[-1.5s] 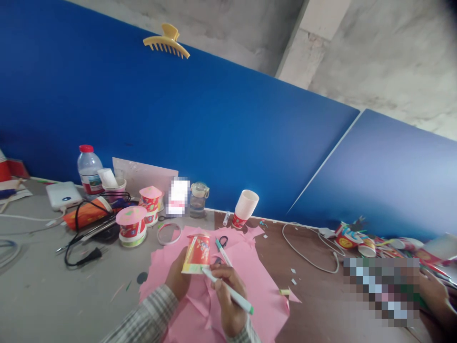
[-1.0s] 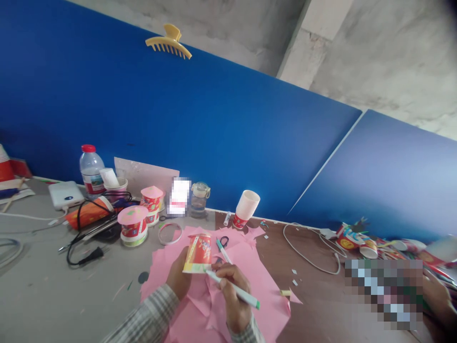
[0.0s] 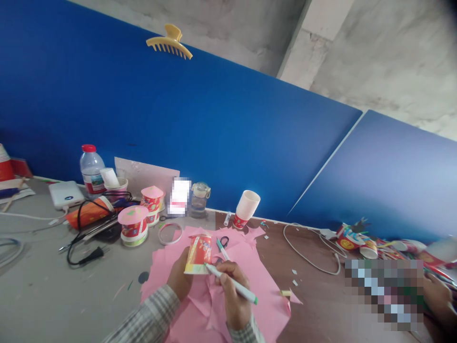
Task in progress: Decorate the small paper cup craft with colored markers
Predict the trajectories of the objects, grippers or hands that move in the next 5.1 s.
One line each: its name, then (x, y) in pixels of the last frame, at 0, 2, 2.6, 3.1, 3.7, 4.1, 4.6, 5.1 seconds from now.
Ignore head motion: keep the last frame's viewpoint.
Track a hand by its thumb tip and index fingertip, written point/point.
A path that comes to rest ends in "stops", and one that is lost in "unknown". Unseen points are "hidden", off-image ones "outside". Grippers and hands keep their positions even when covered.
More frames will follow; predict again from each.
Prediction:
white marker with green end: (232, 284) (237, 279) (234, 281) (237, 280) (233, 281) (233, 279) stops

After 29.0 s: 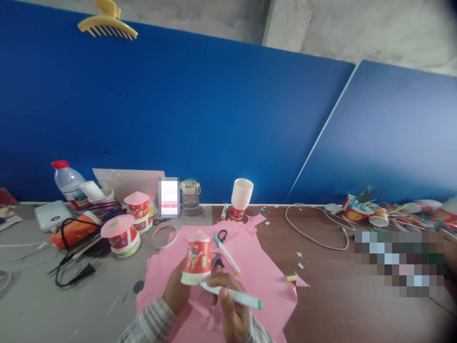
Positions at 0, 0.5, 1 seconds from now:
right hand: (226, 290)/(209, 286) (222, 288)/(208, 286) (230, 282)/(213, 278)

